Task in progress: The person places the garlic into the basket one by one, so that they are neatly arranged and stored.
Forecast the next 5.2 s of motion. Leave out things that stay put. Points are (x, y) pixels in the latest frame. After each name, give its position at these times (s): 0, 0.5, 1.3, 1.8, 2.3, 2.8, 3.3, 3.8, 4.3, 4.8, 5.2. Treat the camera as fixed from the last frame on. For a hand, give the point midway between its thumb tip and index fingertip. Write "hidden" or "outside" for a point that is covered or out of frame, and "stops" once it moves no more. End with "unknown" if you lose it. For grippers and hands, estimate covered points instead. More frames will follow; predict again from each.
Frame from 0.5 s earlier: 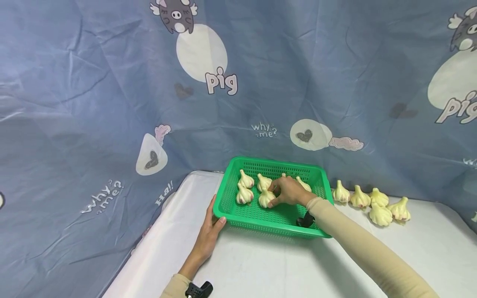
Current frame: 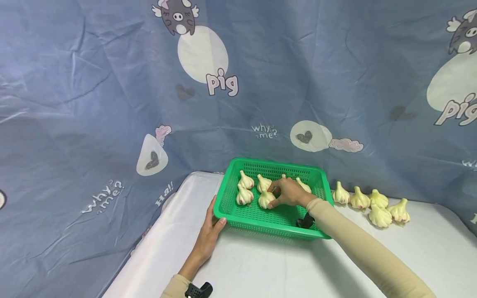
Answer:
right hand: (263, 200) (262, 200) (268, 196) (292, 181) (332, 181) (374, 196) (376, 215) (376, 218) (375, 220) (374, 220) (373, 217)

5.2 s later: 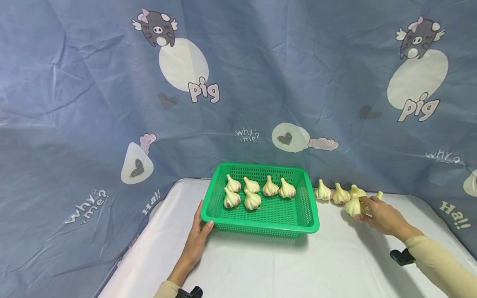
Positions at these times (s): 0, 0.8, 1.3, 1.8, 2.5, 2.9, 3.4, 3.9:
white garlic bulb: (354, 206) (342, 197) (336, 191) (323, 180) (290, 184) (282, 186) (275, 194) (274, 198)
right hand: (352, 210) (337, 201) (331, 195) (319, 183) (287, 186) (278, 188) (271, 197) (270, 200)

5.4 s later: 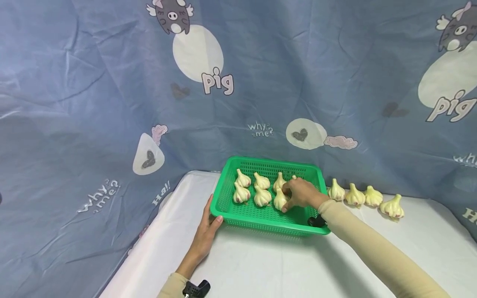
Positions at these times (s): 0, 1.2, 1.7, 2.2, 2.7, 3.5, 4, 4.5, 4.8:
right hand: (281, 205) (277, 203) (286, 192) (321, 177) (371, 183) (401, 209) (392, 210) stops

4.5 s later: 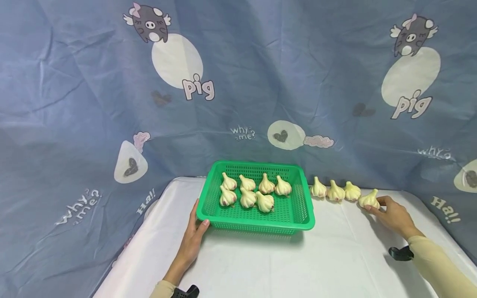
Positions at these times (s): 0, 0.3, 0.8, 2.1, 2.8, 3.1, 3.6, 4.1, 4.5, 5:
white garlic bulb: (369, 200) (368, 200) (368, 202) (378, 199) (359, 189) (348, 187) (338, 185) (323, 181) (312, 180) (298, 178)
right hand: (368, 202) (367, 203) (366, 204) (374, 200) (356, 190) (344, 189) (334, 185) (319, 184) (309, 183) (296, 181)

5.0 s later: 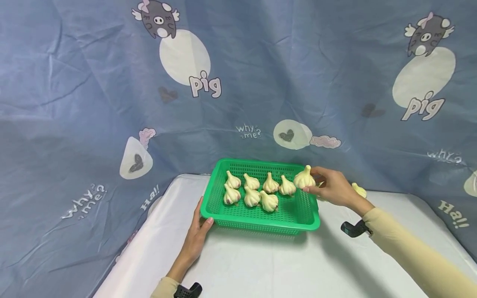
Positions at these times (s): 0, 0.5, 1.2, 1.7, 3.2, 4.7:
white garlic bulb: (304, 179) (295, 180) (288, 193) (287, 196) (288, 201) (289, 200)
right hand: (301, 182) (290, 183) (283, 195) (282, 197) (283, 200) (295, 178)

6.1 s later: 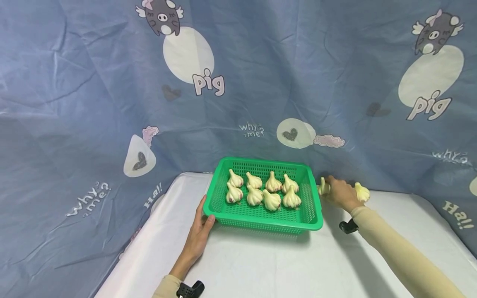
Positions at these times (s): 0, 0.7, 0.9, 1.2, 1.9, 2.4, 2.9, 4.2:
white garlic bulb: (324, 188) (324, 190) (324, 190) (323, 188) (331, 178) (328, 175) (320, 170) (273, 180)
right hand: (320, 188) (321, 191) (321, 192) (320, 191) (326, 178) (323, 175) (316, 169) (270, 178)

